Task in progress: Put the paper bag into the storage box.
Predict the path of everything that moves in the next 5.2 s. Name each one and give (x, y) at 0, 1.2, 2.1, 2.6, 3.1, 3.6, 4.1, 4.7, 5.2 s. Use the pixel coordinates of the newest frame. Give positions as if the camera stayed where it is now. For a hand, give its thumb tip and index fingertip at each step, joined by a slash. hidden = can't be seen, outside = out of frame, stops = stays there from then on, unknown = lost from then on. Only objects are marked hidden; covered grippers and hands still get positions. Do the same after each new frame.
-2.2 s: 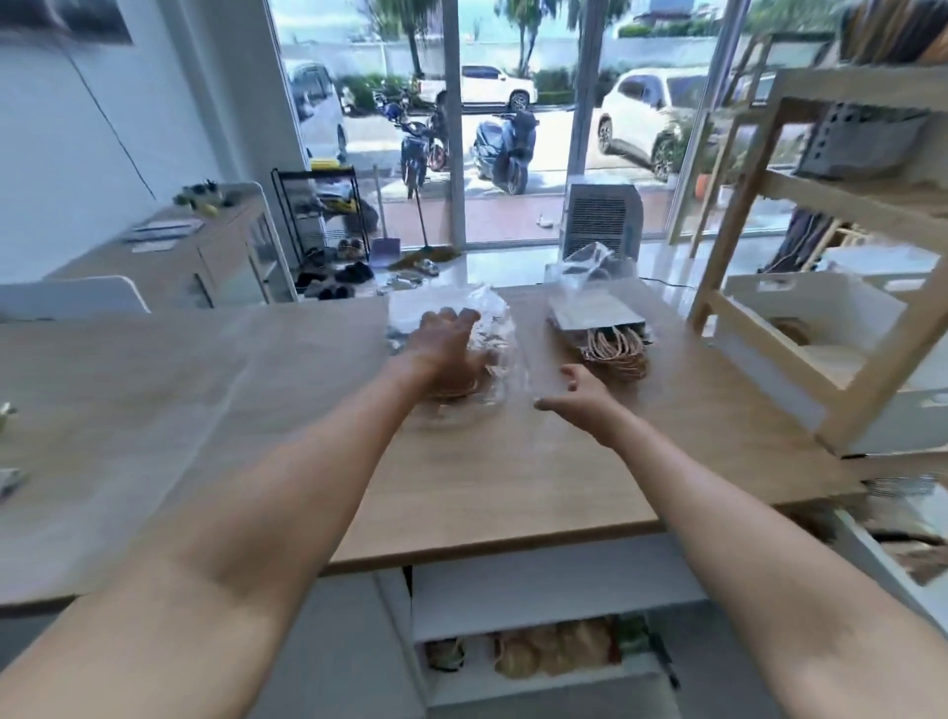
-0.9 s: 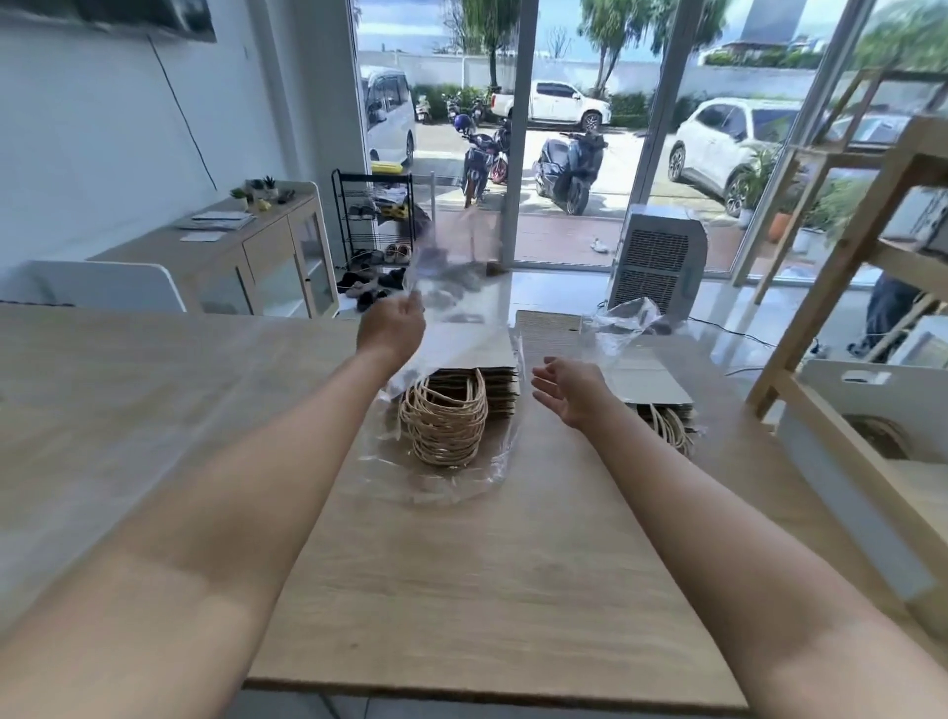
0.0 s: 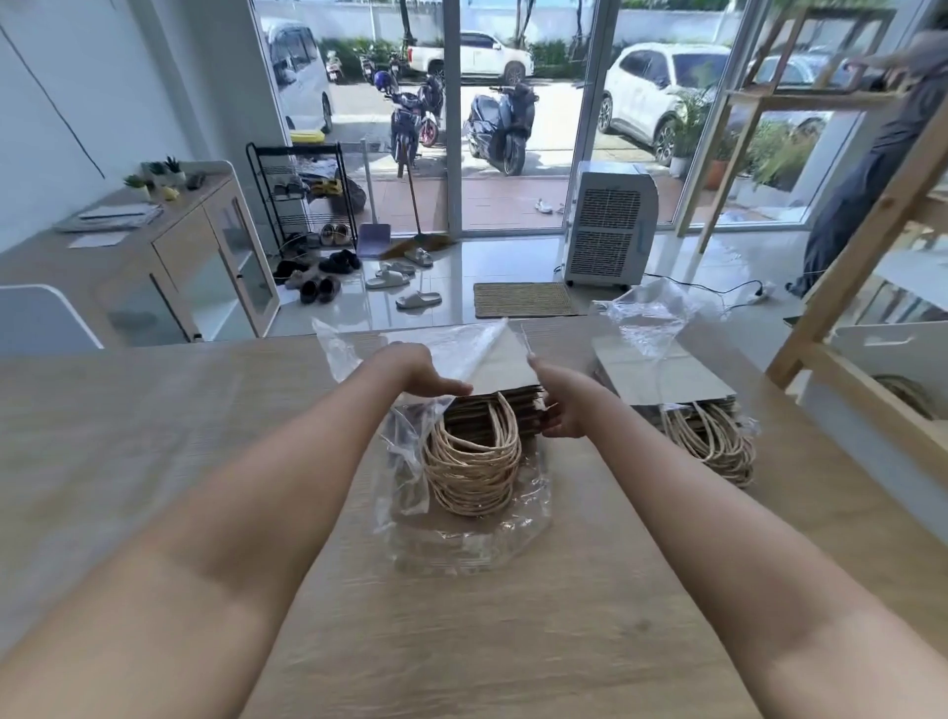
stack of brown paper bags: (477, 385) (472, 378) (660, 420) (885, 655) (840, 659) (832, 660) (844, 678) (855, 687) (852, 689)
left hand: (473, 384)/(417, 366) (441, 378)/(397, 367) (602, 392)/(592, 252) (835, 607)/(837, 475) (834, 646)/(831, 471) (813, 628)/(827, 470) (801, 639)/(801, 491) (810, 654)/(805, 502) (805, 651)/(807, 509)
right hand: (525, 361)/(531, 393) (467, 384)/(519, 391) (736, 433)/(749, 394) outside outside outside outside outside outside

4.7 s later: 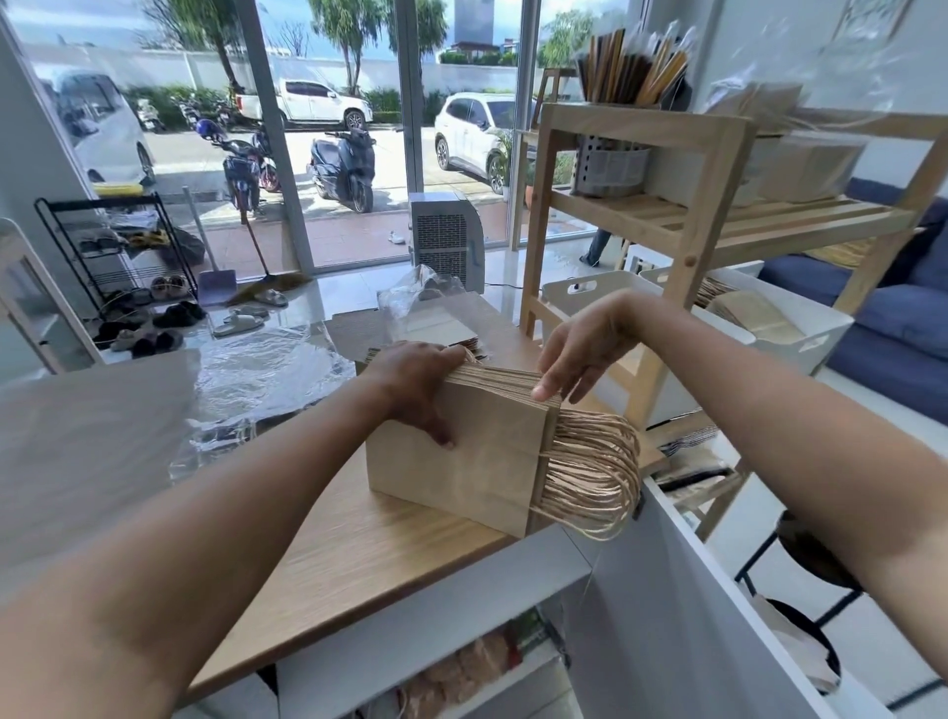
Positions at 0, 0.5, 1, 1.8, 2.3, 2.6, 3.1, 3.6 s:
stack of brown paper bags: (462, 448) (464, 451) (462, 420) (464, 413) (461, 426) (463, 426) (551, 430) (801, 453)
left hand: (454, 446)/(456, 369) (453, 447)/(457, 372) (468, 418)/(450, 368) (445, 428)/(410, 396) (438, 425)/(408, 374) (404, 431)/(402, 377) (494, 397)/(497, 365) (749, 395)/(727, 381)
right hand: (532, 393)/(543, 396) (544, 390)/(547, 403) (541, 407)/(586, 309) (516, 420)/(506, 388) (513, 404)/(512, 351) (530, 405)/(514, 360) (627, 389)/(627, 364) (894, 414)/(884, 413)

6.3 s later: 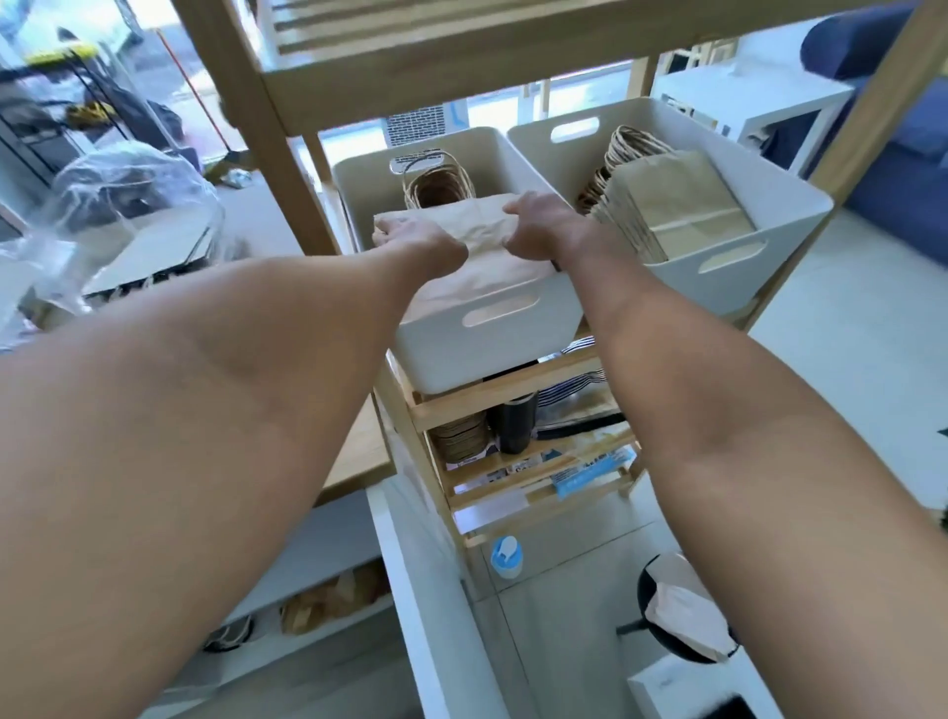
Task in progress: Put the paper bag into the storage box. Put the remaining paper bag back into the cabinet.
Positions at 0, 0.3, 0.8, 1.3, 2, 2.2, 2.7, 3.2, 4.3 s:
stack of brown paper bags: (467, 255) (443, 235) stops
small clear plastic pack of paper bags: (148, 245) (148, 245) (148, 245) (148, 245) (163, 255) (176, 258) (145, 282) (129, 477) (258, 691)
left hand: (451, 247)/(385, 221) (510, 255)/(473, 233) (354, 422)/(385, 358) outside/(20, 307) (116, 245)/(122, 268) (150, 253)/(149, 284) (122, 278)/(112, 289) (99, 438)/(138, 402) (225, 693)/(232, 669)
right hand: (508, 230)/(507, 199) (541, 233)/(542, 219) (434, 401)/(446, 417) (152, 323)/(174, 337) (195, 192)/(230, 225) (183, 235)/(234, 235) (169, 276)/(206, 287) (163, 495)/(209, 524) (303, 670)/(311, 686)

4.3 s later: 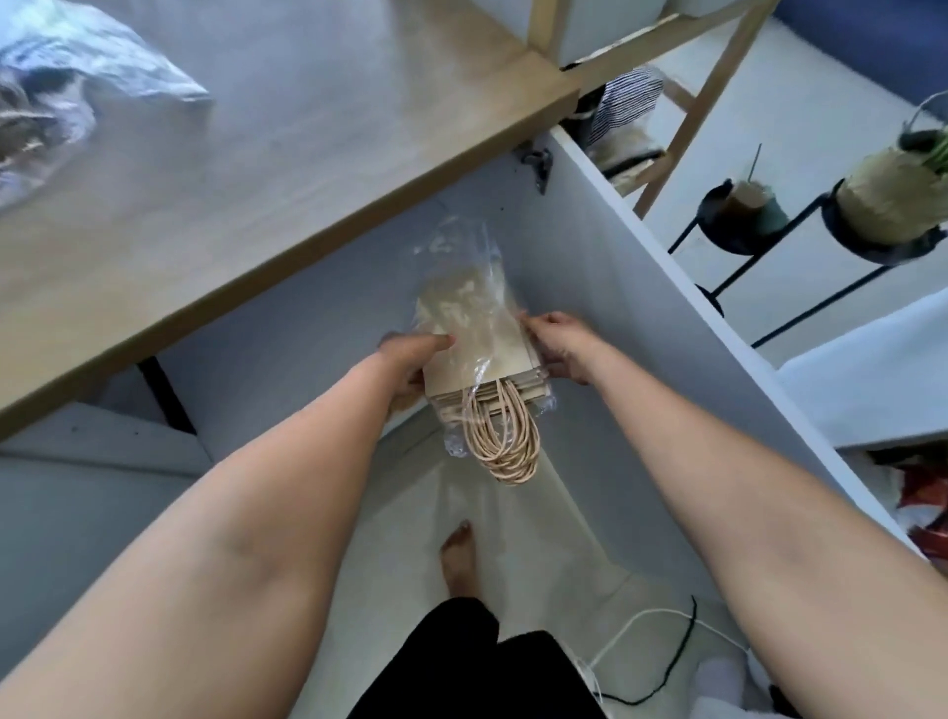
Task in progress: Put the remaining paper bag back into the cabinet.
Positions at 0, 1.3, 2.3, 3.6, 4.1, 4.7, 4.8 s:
large clear plastic pack of paper bags: (59, 82) (59, 82) (59, 82) outside (240, 224) (499, 520) (467, 522)
small clear plastic pack of paper bags: (477, 338) (433, 265) (404, 271) stops
right hand: (514, 308)/(520, 322) (472, 232)/(465, 244) (157, 76)/(153, 97) (42, 50)/(30, 33) (355, 182)/(333, 195) (636, 521)/(642, 547) (587, 521)/(586, 542)

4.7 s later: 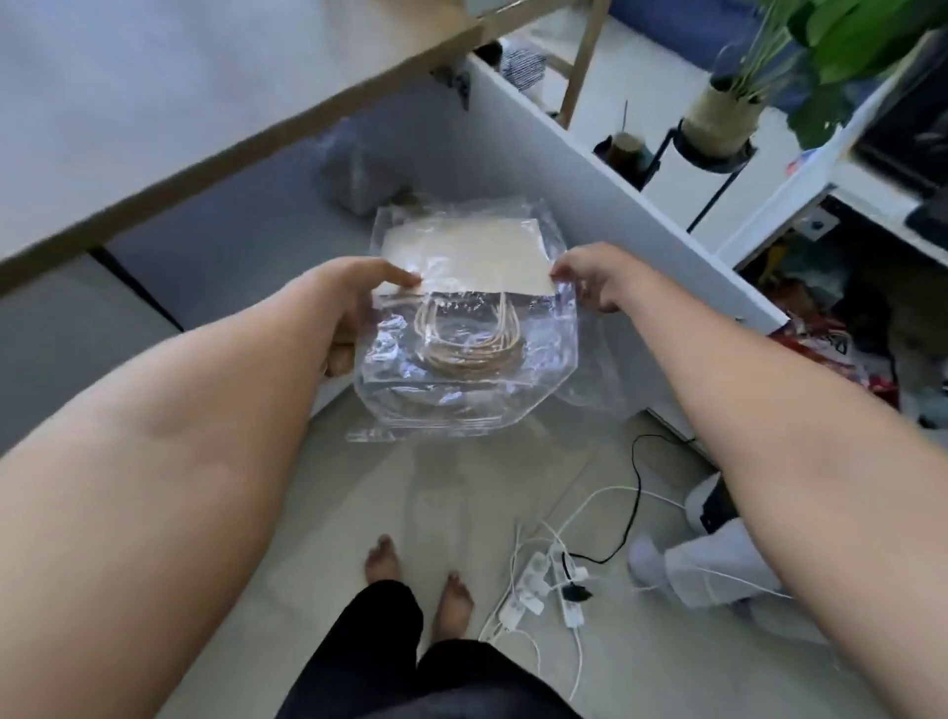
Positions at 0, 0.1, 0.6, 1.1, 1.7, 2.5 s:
large clear plastic pack of paper bags: (467, 308) (444, 331) (329, 324) (284, 295) (269, 250) (273, 240)
left hand: (432, 293)/(380, 317) (410, 314)/(361, 340) (289, 303)/(274, 326) (211, 270)/(222, 302) (253, 224)/(247, 242) (177, 150)/(119, 137)
right hand: (555, 275)/(558, 273) (526, 299)/(526, 297) (377, 281)/(371, 281) (301, 239)/(305, 240) (375, 210)/(377, 166) (504, 111)/(536, 107)

